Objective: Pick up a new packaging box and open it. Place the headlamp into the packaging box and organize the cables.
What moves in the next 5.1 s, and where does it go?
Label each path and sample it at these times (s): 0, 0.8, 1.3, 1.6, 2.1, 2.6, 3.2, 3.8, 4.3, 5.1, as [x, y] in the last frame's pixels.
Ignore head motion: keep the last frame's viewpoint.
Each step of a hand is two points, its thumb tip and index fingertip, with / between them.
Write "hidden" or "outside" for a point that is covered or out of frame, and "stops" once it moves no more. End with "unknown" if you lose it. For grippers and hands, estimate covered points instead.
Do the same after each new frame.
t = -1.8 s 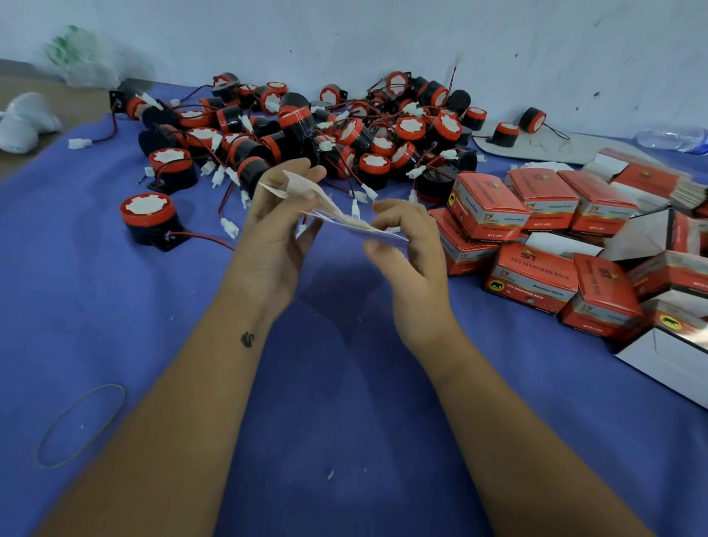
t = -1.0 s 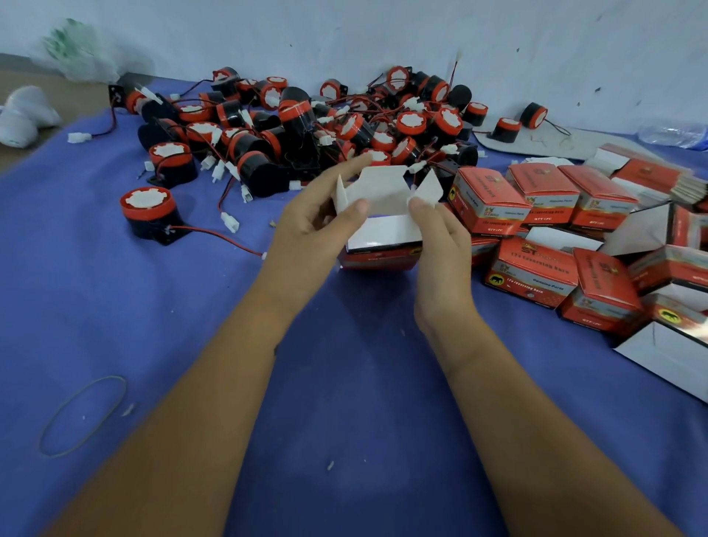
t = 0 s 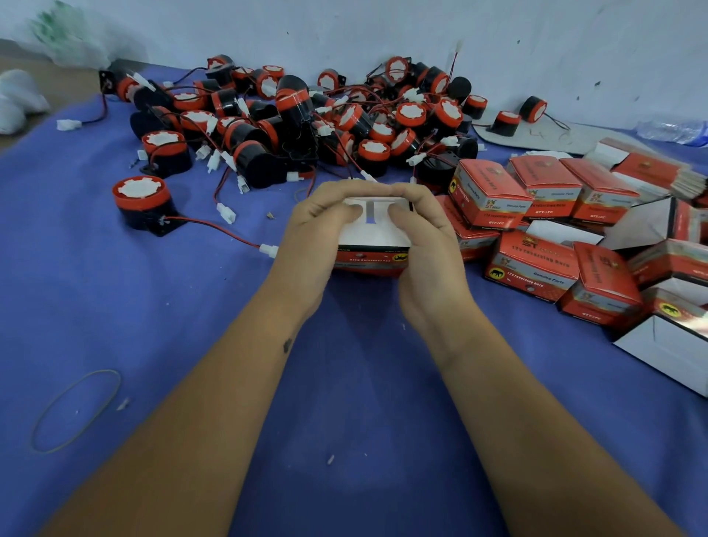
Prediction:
red packaging box: [372, 238] [377, 235] [366, 195] [337, 233] [338, 235] [368, 220] [368, 220] [368, 206] [366, 214] [366, 230]
red and black wired headlamp: [144, 203] [144, 203] [144, 203] [164, 202] [190, 201] [247, 185] [335, 179] [356, 217] [372, 223] hidden
left hand: [350, 204]/[389, 191] [361, 214]/[366, 161] [345, 194]/[328, 144] [190, 196]/[182, 129] [210, 214]/[155, 183] [279, 205]/[267, 161] [384, 192]/[333, 163] [366, 235]/[345, 168] [358, 245]/[345, 179] [367, 213]/[369, 191]
right hand: [387, 215]/[381, 197] [416, 191]/[379, 190] [374, 232]/[388, 176] [377, 238]/[384, 208] [355, 251]/[349, 223] [382, 218]/[385, 197] [461, 178]/[423, 179] [362, 232]/[369, 197] [353, 232]/[373, 199] [370, 207]/[369, 239]

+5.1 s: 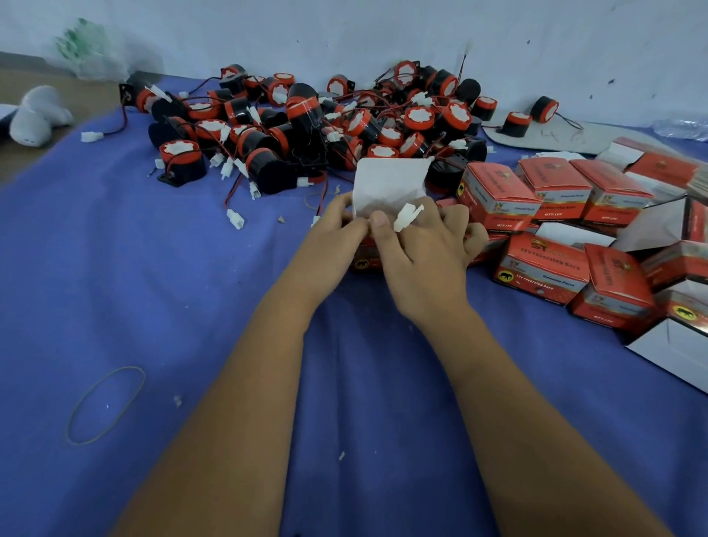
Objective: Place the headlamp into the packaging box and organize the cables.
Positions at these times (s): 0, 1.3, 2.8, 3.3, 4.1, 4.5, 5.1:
red packaging box: [374, 235] [372, 236] [372, 240] [373, 244] [365, 248] [369, 242] [381, 233]
left hand: [375, 218]/[377, 196] [370, 221]/[367, 202] [331, 197]/[360, 191] [352, 223]/[368, 208] [350, 236]/[371, 211] [363, 254]/[378, 218] [379, 246]/[380, 239]
right hand: [377, 211]/[377, 243] [384, 223]/[383, 216] [384, 225]/[416, 181] [414, 241]/[389, 218] [386, 238]/[383, 218] [390, 244]/[398, 238] [388, 246]/[394, 248]

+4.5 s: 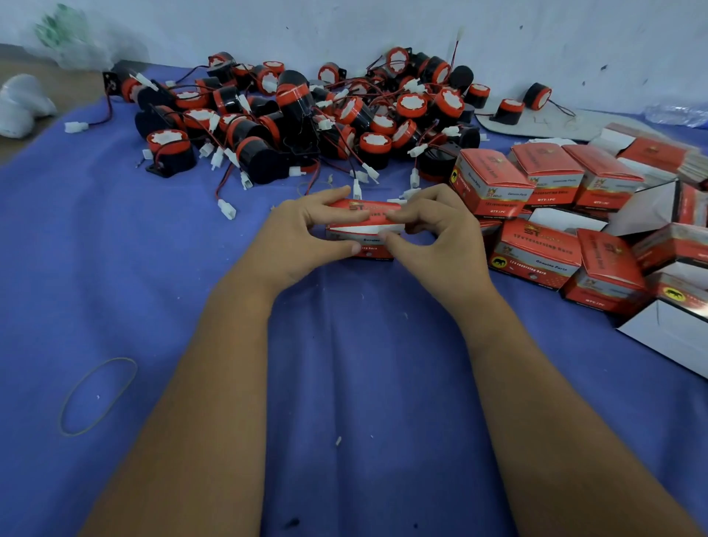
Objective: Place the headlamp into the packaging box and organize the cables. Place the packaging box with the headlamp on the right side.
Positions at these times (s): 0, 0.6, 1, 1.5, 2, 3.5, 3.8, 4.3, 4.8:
red packaging box: [363, 229] [375, 221] [367, 231] [635, 236] [641, 232] [656, 272] stops
stack of flat box blanks: hidden hidden hidden [662, 97] [662, 97] [559, 137] [558, 155] [558, 143] [557, 129]
red packaging box: [492, 182] [492, 182] [492, 182] [492, 182] [500, 180] [514, 243] [508, 248] stops
left hand: [357, 243]/[371, 205] [373, 234]/[373, 226] [325, 182]/[352, 185] [385, 185]/[403, 177] [490, 162]/[511, 140] [508, 200]/[528, 210] [477, 198]/[506, 202] [484, 189]/[507, 189] [480, 199]/[504, 191]
right hand: [384, 231]/[391, 225] [382, 234]/[388, 236] [363, 257]/[386, 215] [618, 240]/[674, 216] [670, 201]/[681, 221] [518, 180]/[549, 154] [557, 160]/[593, 157] unknown

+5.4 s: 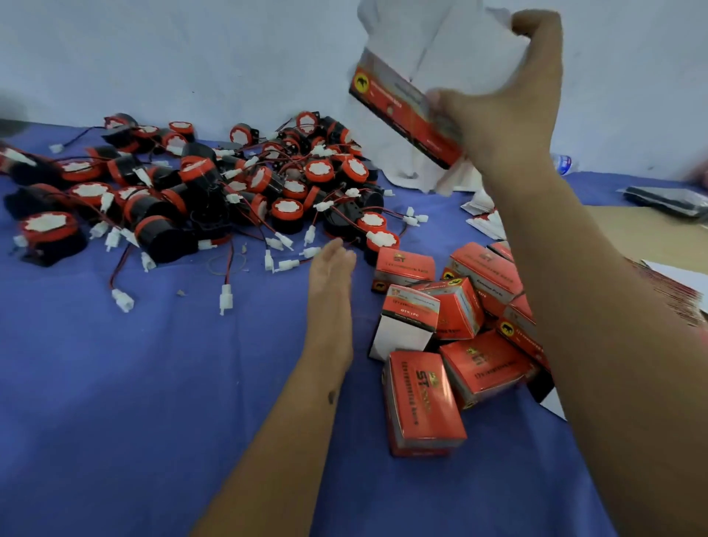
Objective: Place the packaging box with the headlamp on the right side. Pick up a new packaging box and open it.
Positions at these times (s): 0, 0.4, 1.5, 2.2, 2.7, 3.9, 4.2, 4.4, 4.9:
stack of flat box blanks: [431, 94] [153, 283] [172, 327] [166, 371] [125, 358] [34, 325] stops
red packaging box: [420, 100] [159, 276] [178, 301] [206, 345] [231, 369] [244, 258] [219, 280] [208, 288] [241, 285]
left hand: [349, 251]/[343, 236] outside/[81, 224] [126, 283]/[124, 294] [124, 298]/[118, 286] [113, 297]/[147, 298] [189, 240]/[204, 242] [182, 280]/[193, 297] [179, 291]/[172, 245] [210, 282]/[210, 256]
right hand: [432, 90]/[501, 33] [217, 270]/[239, 267] [223, 297]/[235, 299] [278, 264]/[264, 270] [269, 291]/[259, 302] [299, 279]/[313, 261] [210, 312]/[252, 251] [192, 340]/[210, 290] [285, 285]/[281, 309]

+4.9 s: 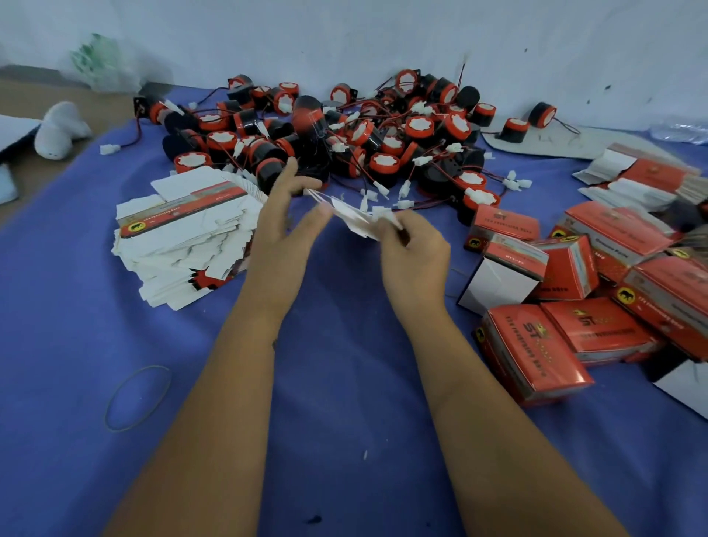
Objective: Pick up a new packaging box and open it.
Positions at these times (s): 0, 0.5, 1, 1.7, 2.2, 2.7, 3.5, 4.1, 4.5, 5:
red packaging box: [352, 216] [381, 221] [355, 209] [361, 228] [359, 232] [357, 239] [356, 238] [356, 235] [348, 208] [338, 209]
red and black wired headlamp: [478, 204] [478, 204] [478, 204] [478, 204] [478, 204] [478, 204] [478, 204] [478, 204] [478, 204] [471, 185]
left hand: [330, 205]/[330, 184] [371, 224]/[361, 186] [312, 182]/[328, 167] [340, 209]/[348, 169] [330, 214]/[338, 177] [338, 200]/[363, 204] [344, 227]/[348, 178] [330, 188]/[334, 161] [352, 216]/[336, 199] [359, 233]/[317, 206]
right hand: [387, 224]/[383, 244] [417, 210]/[418, 231] [357, 204]/[365, 188] [372, 231]/[367, 200] [393, 197]/[360, 192] [373, 219]/[364, 204] [370, 220]/[362, 216] [399, 196]/[365, 194] [370, 216]/[380, 182] [453, 204]/[485, 171]

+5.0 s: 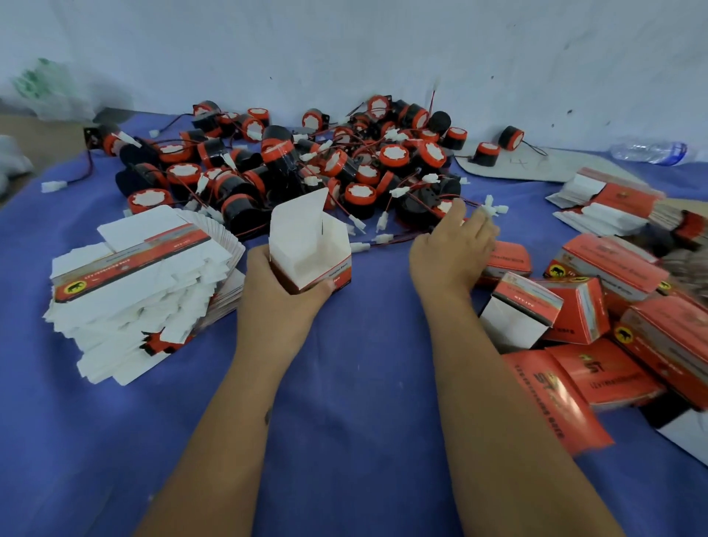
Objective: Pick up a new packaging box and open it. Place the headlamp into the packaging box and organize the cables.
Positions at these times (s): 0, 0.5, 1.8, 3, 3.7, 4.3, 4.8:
red packaging box: [312, 252] [320, 258] [321, 273] [318, 278] [329, 288] [332, 288] [339, 289]
red and black wired headlamp: [451, 219] [411, 241] [316, 268] [311, 280] [320, 284] [322, 287] [336, 284]
left hand: [336, 278]/[289, 249] [344, 280]/[299, 249] [324, 307]/[314, 264] [316, 271]/[313, 236] [319, 280]/[323, 241] [307, 262]/[326, 240] [323, 278]/[323, 247]
right hand: [433, 237]/[464, 203] [398, 246]/[416, 231] [310, 288]/[327, 264] [351, 268]/[337, 269] [344, 261]/[348, 253] [363, 257]/[351, 236] [351, 272]/[368, 242]

